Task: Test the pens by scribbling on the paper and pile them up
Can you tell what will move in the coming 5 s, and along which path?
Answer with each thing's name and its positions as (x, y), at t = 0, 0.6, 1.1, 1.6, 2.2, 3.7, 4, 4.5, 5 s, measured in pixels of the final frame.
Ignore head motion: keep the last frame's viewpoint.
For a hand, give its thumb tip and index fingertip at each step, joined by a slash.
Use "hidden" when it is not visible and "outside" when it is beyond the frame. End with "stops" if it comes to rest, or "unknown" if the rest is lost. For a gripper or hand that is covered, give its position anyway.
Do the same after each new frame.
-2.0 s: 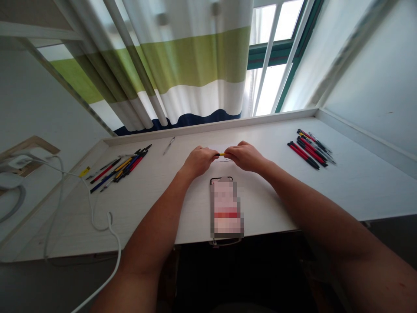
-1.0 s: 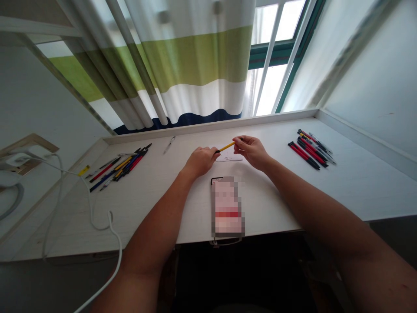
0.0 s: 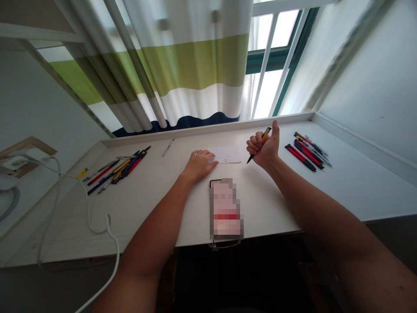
yellow pen with black grip: (259, 144) (247, 145) (240, 150) (240, 147) (243, 146) (297, 154) (298, 156) stops
left hand: (217, 161)/(215, 158) (217, 164)/(216, 155) (218, 165)/(217, 159) (218, 165)/(217, 159) (218, 164)/(218, 157) (288, 149)/(288, 150) (254, 146)/(256, 145) (142, 172)/(146, 168) (132, 174)/(134, 170)
right hand: (263, 119)/(259, 140) (234, 136)/(238, 148) (227, 151)/(230, 156) (230, 150)/(233, 155) (237, 146)/(237, 132) (301, 159)/(296, 161) (287, 155)/(286, 153) (158, 172)/(154, 170) (136, 170)/(135, 170)

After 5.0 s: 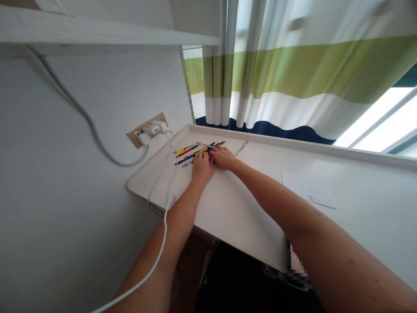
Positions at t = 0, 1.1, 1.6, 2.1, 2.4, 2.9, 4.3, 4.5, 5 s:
red pen: hidden (319, 177) (327, 181) (325, 183) (323, 183) (324, 180) (359, 176) (348, 181) (328, 186)
black pen grip section: hidden (349, 178) (355, 183) (356, 188) (354, 187) (353, 184) (294, 165) (301, 173) (292, 181)
left hand: (209, 161)/(210, 157) (310, 163)/(302, 168) (307, 162)/(301, 167) (308, 164)/(301, 169) (309, 164)/(302, 170) (302, 160)/(296, 166) (272, 153)/(267, 156) (281, 161)/(276, 160) (270, 170)/(274, 171)
right hand: (213, 158)/(210, 157) (321, 179)/(307, 185) (318, 181)/(323, 184) (322, 178)/(317, 192) (317, 181)/(316, 189) (324, 181)/(321, 191) (347, 175)/(349, 174) (337, 177)/(337, 178) (324, 187)/(323, 185)

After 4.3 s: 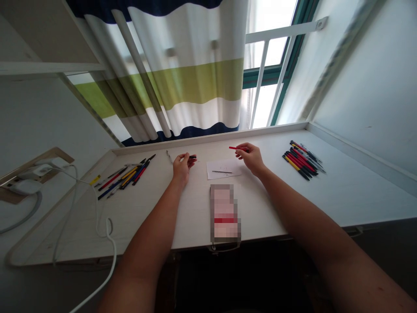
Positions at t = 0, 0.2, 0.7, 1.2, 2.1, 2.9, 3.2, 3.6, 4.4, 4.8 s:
red pen: (237, 149) (234, 154) (230, 162) stops
black pen grip section: (192, 156) (194, 160) (198, 169) (193, 169) stops
thin ink refill: (223, 172) (223, 172) (223, 172) (223, 169) (219, 169) stops
left hand: (189, 152)/(187, 156) (197, 156)/(193, 157) (196, 166)/(199, 166) (219, 170)/(221, 169) (181, 166)/(188, 159) (210, 171)/(213, 173) (210, 170)/(212, 172) (210, 169)/(213, 172) (214, 169)/(216, 171) (211, 168)/(212, 169)
right hand: (235, 151)/(237, 149) (231, 154)/(233, 154) (231, 163)/(231, 163) (225, 170)/(224, 171) (252, 154)/(246, 151) (221, 169)/(220, 171) (221, 168)/(220, 170) (221, 168)/(220, 170) (216, 167)/(216, 170) (230, 163)/(229, 165)

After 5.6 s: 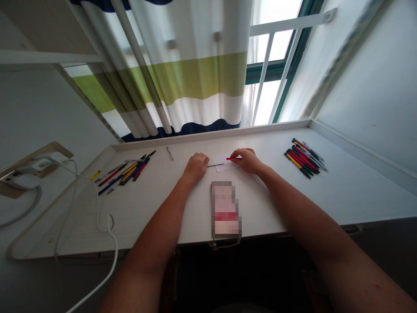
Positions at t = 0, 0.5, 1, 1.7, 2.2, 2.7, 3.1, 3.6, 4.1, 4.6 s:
red pen: (234, 158) (234, 157) (230, 158) (231, 155) (234, 156) (233, 156) (233, 156) (229, 158) (225, 160) (223, 159)
thin ink refill: (214, 165) (218, 164) (218, 164) (215, 164) (212, 160) (211, 160) (213, 159) (214, 160) (216, 161) (217, 156)
left hand: (207, 159)/(209, 161) (199, 155)/(201, 157) (219, 157)/(221, 158) (207, 166)/(209, 164) (204, 163)/(205, 164) (204, 163)/(205, 164) (205, 162)/(206, 164) (206, 162)/(208, 164) (213, 161)/(215, 162) (214, 160)/(215, 161)
right hand: (231, 158)/(230, 160) (231, 158)/(231, 159) (227, 159)/(226, 160) (227, 156)/(226, 157) (231, 157)/(228, 159) (230, 156)/(227, 159) (230, 156)/(227, 158) (227, 159)/(224, 161) (221, 161)/(218, 162) (220, 161)/(217, 162)

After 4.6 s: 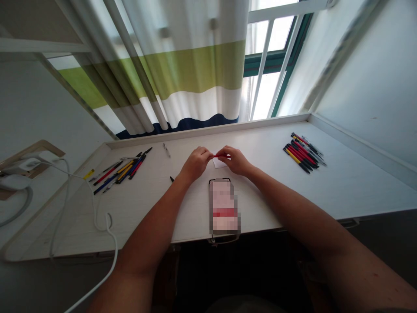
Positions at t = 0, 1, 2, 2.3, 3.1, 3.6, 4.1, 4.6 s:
red pen: (222, 156) (227, 148) (220, 157) (216, 157) (218, 153) stops
black pen grip section: (172, 179) (186, 172) (196, 149) (203, 152) (208, 150) stops
thin ink refill: (214, 153) (216, 141) (209, 154) hidden hidden hidden hidden hidden
left hand: (212, 157)/(213, 158) (192, 164)/(186, 170) (189, 140)/(191, 147) (200, 142)/(200, 148) (211, 148)/(207, 148) (210, 148)/(206, 148) stops
right hand: (218, 157)/(215, 158) (220, 150)/(222, 149) (216, 159)/(217, 158) (214, 158)/(214, 158) (218, 153)/(219, 161) (215, 155)/(218, 158) (217, 152)/(220, 160) (214, 155)/(219, 156)

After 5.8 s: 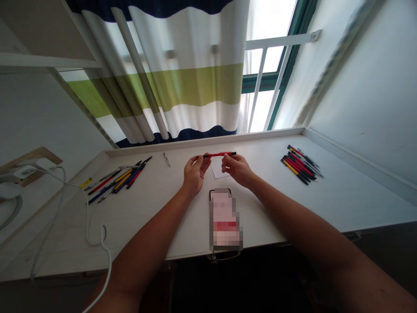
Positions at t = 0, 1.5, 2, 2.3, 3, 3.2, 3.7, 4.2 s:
red pen: (220, 154) (239, 157) (231, 160) (235, 156) (236, 154) (230, 155) (229, 152) (234, 162)
black pen grip section: (207, 156) (226, 165) (221, 167) (226, 167) (231, 167) (223, 167) stops
left hand: (203, 154)/(200, 158) (215, 178)/(216, 173) (217, 180)/(218, 176) (217, 180)/(218, 176) (217, 169)/(220, 171) (221, 169)/(223, 175) (219, 169)/(220, 170) (216, 169)/(217, 168)
right hand: (225, 153)/(223, 156) (222, 153)/(229, 162) (219, 161)/(222, 167) (224, 156)/(227, 164) (226, 151)/(236, 140) (223, 151)/(227, 150) (221, 152)/(222, 158) (233, 163)/(235, 162)

